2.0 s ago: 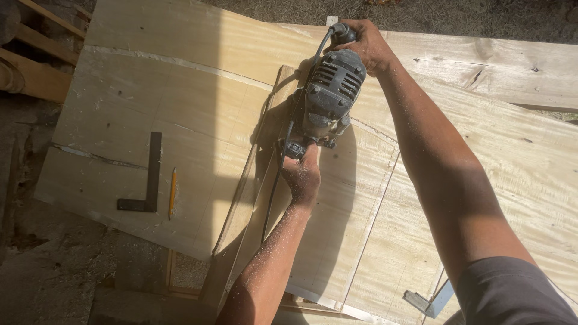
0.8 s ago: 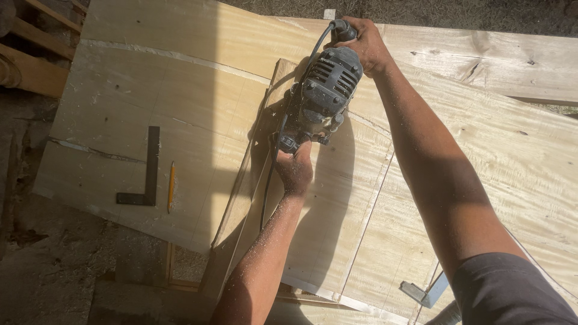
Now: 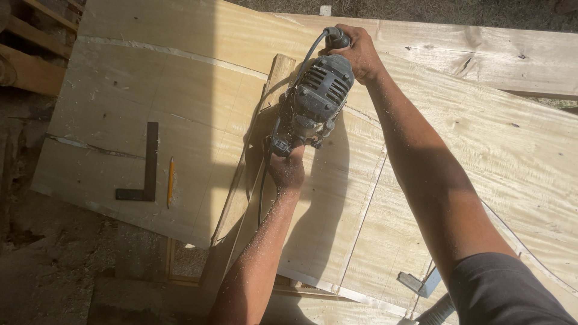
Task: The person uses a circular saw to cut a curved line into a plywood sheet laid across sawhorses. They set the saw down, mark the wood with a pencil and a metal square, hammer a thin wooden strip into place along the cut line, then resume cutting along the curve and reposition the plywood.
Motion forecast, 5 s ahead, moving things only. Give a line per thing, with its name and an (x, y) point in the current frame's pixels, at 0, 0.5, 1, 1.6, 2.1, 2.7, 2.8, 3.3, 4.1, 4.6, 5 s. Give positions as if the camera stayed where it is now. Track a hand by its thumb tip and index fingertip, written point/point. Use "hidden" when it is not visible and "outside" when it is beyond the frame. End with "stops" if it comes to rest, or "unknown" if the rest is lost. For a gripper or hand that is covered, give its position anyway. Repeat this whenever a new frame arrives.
grey electric plunge router: (319, 97) (316, 107) (310, 115) (305, 125) (298, 136) (294, 151) (301, 157) (291, 164) (284, 182) (281, 195) (279, 205)
left hand: (300, 142)/(293, 137) (298, 150)/(293, 147) (294, 158)/(287, 155) (291, 167)/(282, 165) (284, 183)/(271, 170) (280, 194)/(273, 185) (283, 199)/(278, 190) (276, 208)/(260, 195) (273, 223)/(264, 214) (270, 233)/(259, 218) (268, 240)/(253, 226)
right hand: (322, 56)/(327, 43) (320, 62)/(325, 53) (313, 71)/(320, 63) (310, 83)/(314, 73) (307, 92)/(309, 81) (300, 107)/(305, 100) (307, 112)/(309, 106) (300, 122)/(302, 112) (293, 143)/(294, 132) (286, 156)/(292, 150) (293, 153)/(289, 153)

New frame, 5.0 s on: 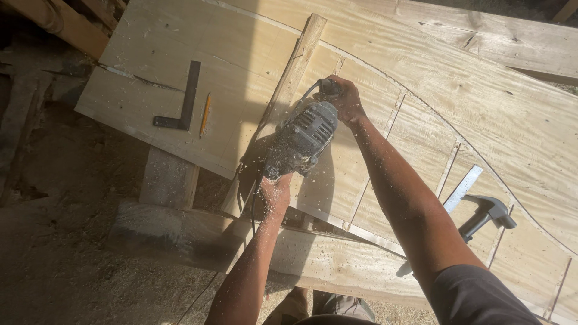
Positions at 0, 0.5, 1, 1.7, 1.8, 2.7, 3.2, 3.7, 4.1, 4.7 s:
grey electric plunge router: (305, 135) (300, 148) (297, 157) (294, 168) (293, 171) (287, 183) (284, 188) (276, 196) (267, 204) (221, 298)
left hand: (291, 172)/(277, 161) (286, 182)/(279, 173) (281, 187)/(274, 181) (278, 204)/(271, 197) (275, 206)/(268, 197) (269, 218)/(261, 209) (267, 224)/(259, 215) (261, 230)/(253, 221) (252, 239)/(247, 230) outside
right hand: (325, 84)/(321, 86) (308, 112)/(313, 101) (307, 122)/(312, 114) (301, 133)/(307, 126) (300, 137)/(305, 126) (294, 149)/(297, 140) (289, 154)/(293, 146) (281, 163)/(284, 157) (275, 167)/(274, 158) (236, 266)/(236, 249)

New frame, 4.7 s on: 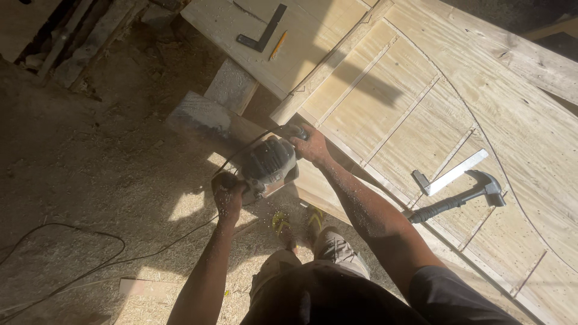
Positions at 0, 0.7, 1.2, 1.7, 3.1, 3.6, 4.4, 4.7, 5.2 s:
grey electric plunge router: (266, 166) (249, 254) (215, 257) (235, 201) (234, 114) stops
dark metal try square: (267, 33) (267, 33) (267, 33) (267, 33) (267, 33) (267, 33) (267, 33) (300, 63) (300, 71)
orange pencil: (278, 45) (278, 45) (278, 45) (278, 45) (278, 45) (278, 45) (278, 45) (278, 45) (322, 108)
left hand: (247, 180)/(237, 178) (221, 285)/(228, 282) (186, 283)/(192, 280) (198, 208)/(198, 209) (227, 73)/(221, 66) (257, 90)/(255, 86) (276, 80)/(276, 80) (267, 49)/(266, 37) (282, 53)/(287, 36)
right hand: (291, 138)/(292, 130) (266, 258)/(277, 258) (222, 259)/(233, 261) (246, 216)/(252, 221) (244, 105)/(258, 129) (266, 106)/(283, 125) (286, 68)/(292, 67) (282, 32)/(295, 24) (290, 58)/(296, 61)

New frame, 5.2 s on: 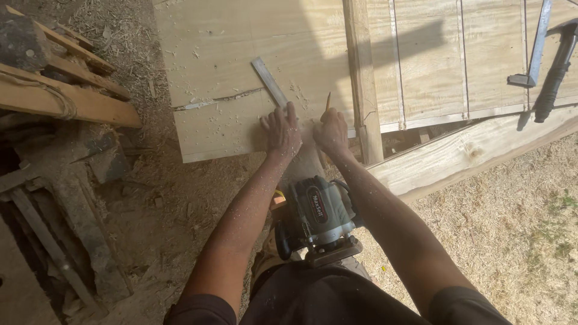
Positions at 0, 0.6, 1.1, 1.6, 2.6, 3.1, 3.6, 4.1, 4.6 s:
dark metal try square: (273, 90) (290, 132) (293, 133) stops
orange pencil: (328, 104) (341, 124) (322, 130) (316, 132) (319, 143) (320, 144) (325, 143) stops
left hand: (295, 118)/(289, 101) (273, 132)/(272, 136) (289, 135)/(263, 131) stops
right hand: (318, 120)/(323, 115) (336, 138)/(342, 131) (327, 150)/(331, 132) (325, 144)/(325, 141) (309, 143)/(312, 138) (304, 140)/(311, 141) (304, 141)/(313, 139) (310, 138)/(317, 138) (309, 140)/(316, 139)

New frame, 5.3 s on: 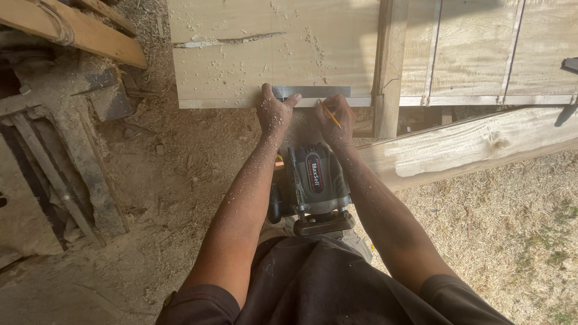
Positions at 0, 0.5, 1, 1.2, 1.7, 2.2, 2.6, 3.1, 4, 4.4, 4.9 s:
dark metal try square: (308, 92) (307, 92) (307, 92) (307, 92) (307, 92) (303, 86) (327, 85) (320, 85) (312, 79) stops
orange pencil: (331, 114) (331, 113) (331, 113) (332, 113) (336, 113) (343, 106) (343, 104) (322, 101) (334, 99) (352, 110) (334, 117)
left hand: (299, 96)/(274, 89) (299, 95)/(275, 89) (299, 96)/(275, 90) (299, 95)/(275, 90) (300, 96)/(273, 89) (299, 126)/(306, 111) (311, 127)/(322, 110) (304, 130)/(296, 92) (298, 127)/(317, 81) stops
right hand: (316, 100)/(326, 101) (318, 100)/(326, 101) (317, 100)/(326, 102) (317, 100)/(326, 102) (320, 104)/(328, 105) (329, 103)/(327, 110) (325, 104)/(320, 113) (311, 103)/(317, 111) (309, 100)/(310, 113) (349, 94)/(339, 107) (324, 108)/(326, 100)

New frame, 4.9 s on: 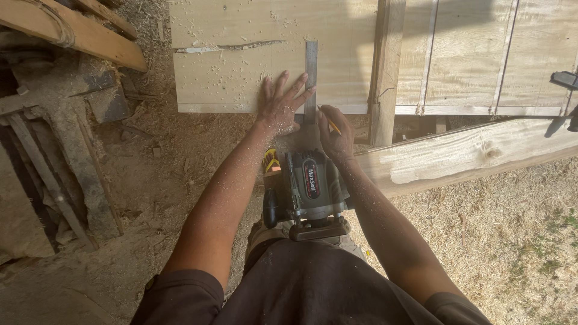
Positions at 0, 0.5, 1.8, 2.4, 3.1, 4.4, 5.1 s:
dark metal try square: (311, 88) (311, 88) (310, 87) (258, 97) (167, 305) outside outside
orange pencil: (331, 124) (335, 113) (329, 128) (302, 104) (181, 292) outside outside
left hand: (294, 131)/(314, 89) (295, 128)/(313, 84) (297, 103)/(314, 78) (263, 128)/(258, 118) (215, 296)/(190, 302) outside outside
right hand: (321, 115)/(323, 107) (323, 105)/(328, 104) (320, 124)/(315, 118) (297, 122)/(298, 117) (192, 303)/(199, 291) outside outside

